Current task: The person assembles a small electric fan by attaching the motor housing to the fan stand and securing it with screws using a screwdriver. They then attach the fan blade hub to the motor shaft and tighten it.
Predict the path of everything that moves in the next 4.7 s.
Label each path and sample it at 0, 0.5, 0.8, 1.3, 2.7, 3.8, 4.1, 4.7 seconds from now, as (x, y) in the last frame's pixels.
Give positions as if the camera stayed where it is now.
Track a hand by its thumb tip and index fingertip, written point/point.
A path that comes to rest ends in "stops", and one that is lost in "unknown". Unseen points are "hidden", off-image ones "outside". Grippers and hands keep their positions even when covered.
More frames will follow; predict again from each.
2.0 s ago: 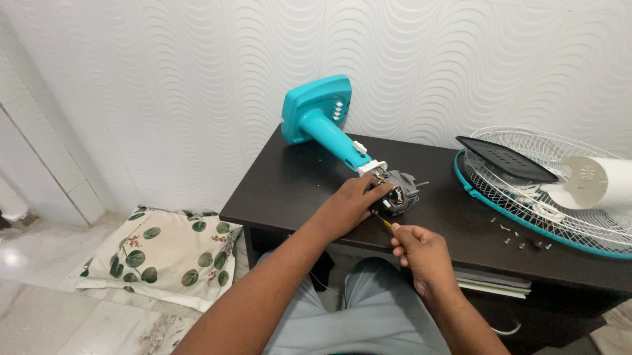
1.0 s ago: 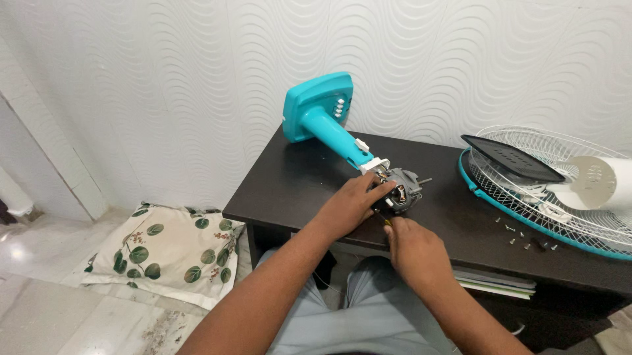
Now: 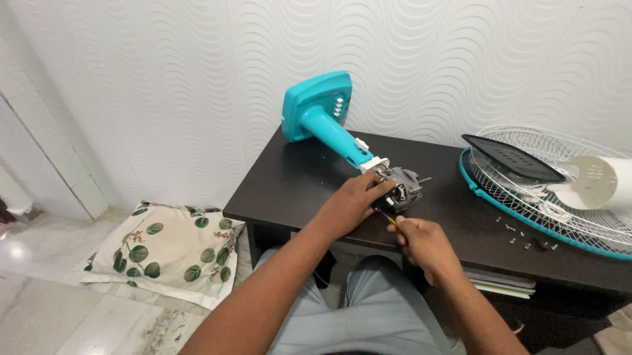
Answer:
yellow screwdriver: (392, 221) (436, 203) (429, 209) (431, 213) (433, 212) (436, 211) stops
left hand: (372, 211)/(394, 182) (371, 210)/(392, 178) (372, 209)/(384, 171) (363, 203)/(370, 175) (382, 204)/(369, 160) (348, 318)/(348, 314) (322, 218)/(343, 193) (345, 199)/(340, 175)
right hand: (400, 221)/(391, 233) (433, 208)/(445, 191) (426, 212)/(438, 200) (426, 206)/(442, 196) (427, 214)/(439, 204) (394, 201)/(400, 181) (461, 205)/(459, 201) (431, 212)/(444, 188)

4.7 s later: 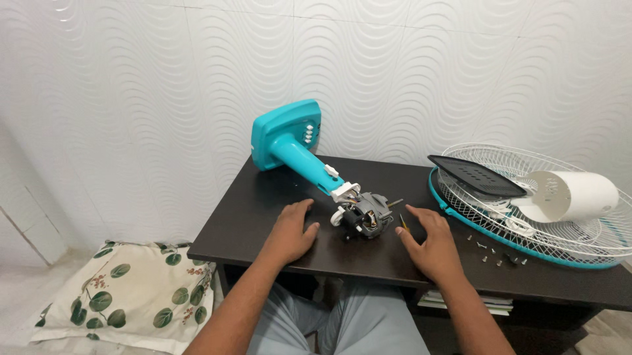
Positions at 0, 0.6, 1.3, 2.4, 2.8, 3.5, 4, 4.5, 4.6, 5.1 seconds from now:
teal fan stand with motor: (301, 161) (301, 161) (301, 161) (301, 161) (301, 161) (295, 156) (302, 148) (301, 142) (304, 143) (295, 142)
round white slotted motor cover: hidden hidden hidden (471, 180) (467, 144) (417, 216) (428, 216) (426, 217) (417, 215) (384, 179)
black plastic base plate: (477, 177) (477, 177) (468, 164) (476, 170) stops
left hand: (315, 225)/(309, 200) (305, 215)/(303, 208) (306, 215)/(305, 208) (308, 216)/(307, 209) (307, 215)/(305, 207) (327, 169)/(317, 172) (320, 178)/(320, 163) (299, 168)/(320, 161) (294, 164)/(322, 163) (321, 173)/(329, 164)
right hand: (400, 231)/(409, 207) (412, 223)/(414, 219) (497, 194)/(492, 173) (481, 174)/(489, 174) (478, 139)/(478, 137) (426, 220)/(424, 205) (437, 217)/(429, 204) (432, 215)/(416, 201) (430, 213)/(410, 200) (391, 188)/(401, 178)

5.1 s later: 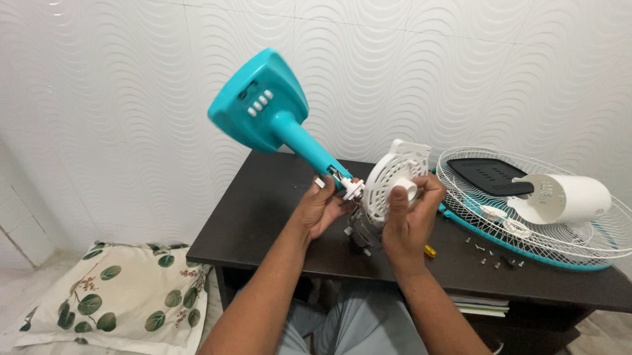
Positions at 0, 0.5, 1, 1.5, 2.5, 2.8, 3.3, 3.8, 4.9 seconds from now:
teal fan stand with motor: (304, 145) (289, 150) (288, 146) (281, 148) (268, 169) (263, 186) (267, 187) (266, 190) (260, 191)
round white slotted motor cover: (394, 184) (393, 206) (374, 214) (372, 231) (366, 215) (364, 220) (374, 224) (380, 227) (378, 230)
left hand: (329, 177)/(336, 168) (328, 177)/(320, 169) (326, 179)/(329, 174) (333, 183)/(330, 176) (324, 179)/(321, 185) (316, 188)/(317, 196) (325, 230)/(310, 205) (343, 243)/(362, 193) (333, 241)/(356, 217)
right hand: (402, 193)/(411, 183) (378, 212)/(407, 201) (359, 224)/(382, 206) (360, 243)/(379, 224) (352, 248)/(376, 203) (357, 250)/(372, 208) (366, 253)/(381, 209) (370, 255)/(386, 213) (362, 265)/(409, 207)

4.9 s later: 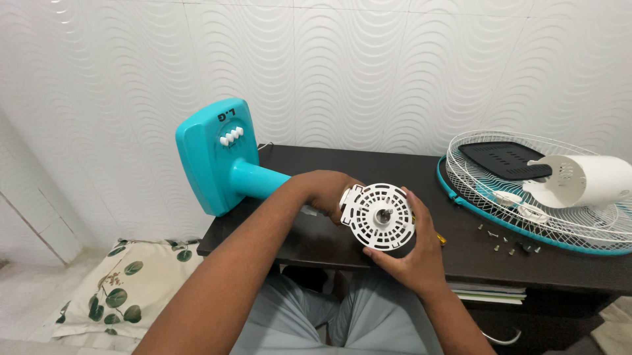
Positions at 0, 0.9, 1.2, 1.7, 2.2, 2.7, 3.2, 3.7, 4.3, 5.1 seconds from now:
left hand: (338, 230)/(361, 205) (337, 228)/(361, 206) (338, 229)/(361, 207) (338, 228)/(362, 207) (338, 228)/(361, 206) (337, 234)/(363, 210) (366, 206)/(363, 200) (373, 211)/(362, 196) (380, 213)/(363, 208) (384, 194)/(351, 212)
right hand: (367, 251)/(410, 192) (370, 249)/(414, 189) (369, 248)/(413, 189) (369, 249)/(413, 190) (369, 251)/(414, 191) (372, 249)/(413, 192) (372, 249)/(413, 192) (371, 252)/(410, 196) (369, 246)/(417, 194) (377, 241)/(404, 199)

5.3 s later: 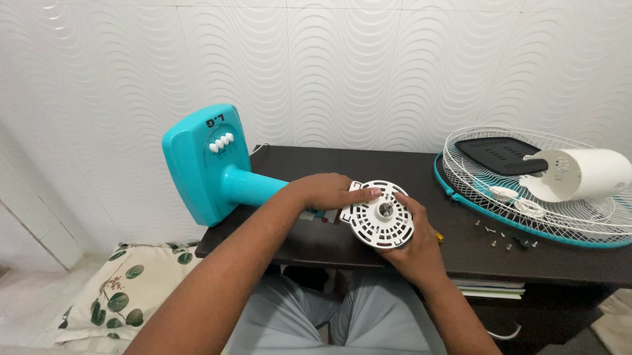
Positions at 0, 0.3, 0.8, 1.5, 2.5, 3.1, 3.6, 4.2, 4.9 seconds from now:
right hand: (372, 243)/(401, 195) (370, 240)/(400, 194) (374, 251)/(399, 193) (375, 239)/(398, 191) (373, 241)/(397, 193) (491, 238)/(489, 234) (545, 250)/(551, 245) (534, 245)/(543, 237) (555, 242)/(561, 248)

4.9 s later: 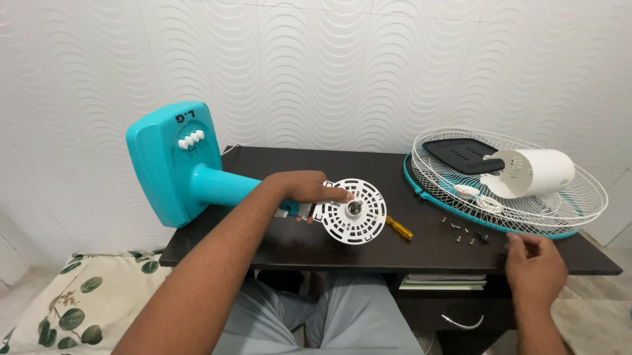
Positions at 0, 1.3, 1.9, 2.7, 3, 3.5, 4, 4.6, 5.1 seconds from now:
small metal screw: hidden hidden hidden (391, 217) (376, 216) (371, 221) stops
right hand: (513, 236)/(517, 242) (427, 233)/(430, 228) (477, 239)/(483, 232) (402, 223)/(404, 214) (383, 219)/(384, 212) (379, 224)/(382, 216) (376, 224)/(376, 213) stops

